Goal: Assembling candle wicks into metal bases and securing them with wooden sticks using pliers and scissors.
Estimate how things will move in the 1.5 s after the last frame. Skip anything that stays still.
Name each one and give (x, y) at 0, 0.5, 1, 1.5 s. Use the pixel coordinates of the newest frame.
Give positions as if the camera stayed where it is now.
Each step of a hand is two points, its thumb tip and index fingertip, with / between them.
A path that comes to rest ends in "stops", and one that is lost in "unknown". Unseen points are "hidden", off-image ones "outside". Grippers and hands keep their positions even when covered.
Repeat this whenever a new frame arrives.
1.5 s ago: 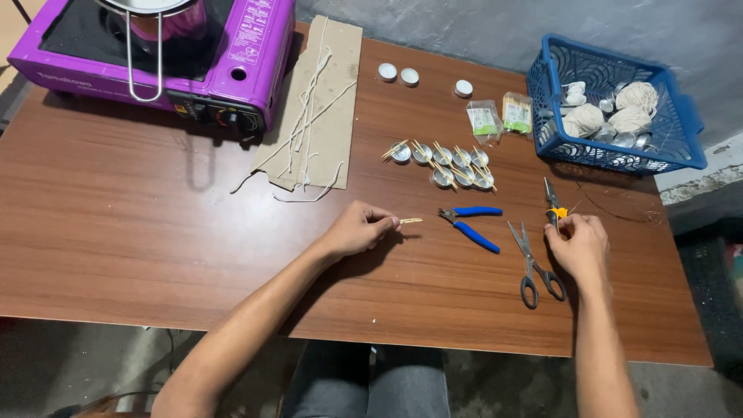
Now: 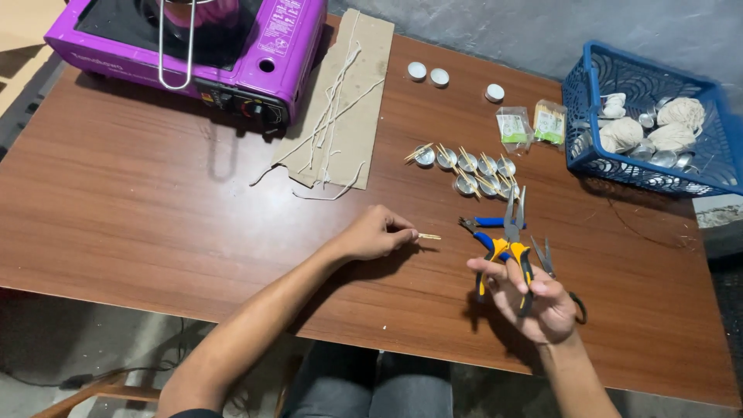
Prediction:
yellow and black long-nose pliers: (512, 246) (501, 250) (480, 260) (475, 262)
right hand: (530, 286)/(523, 295) (492, 268)/(508, 278) (477, 273)/(494, 278) (471, 275)/(487, 282)

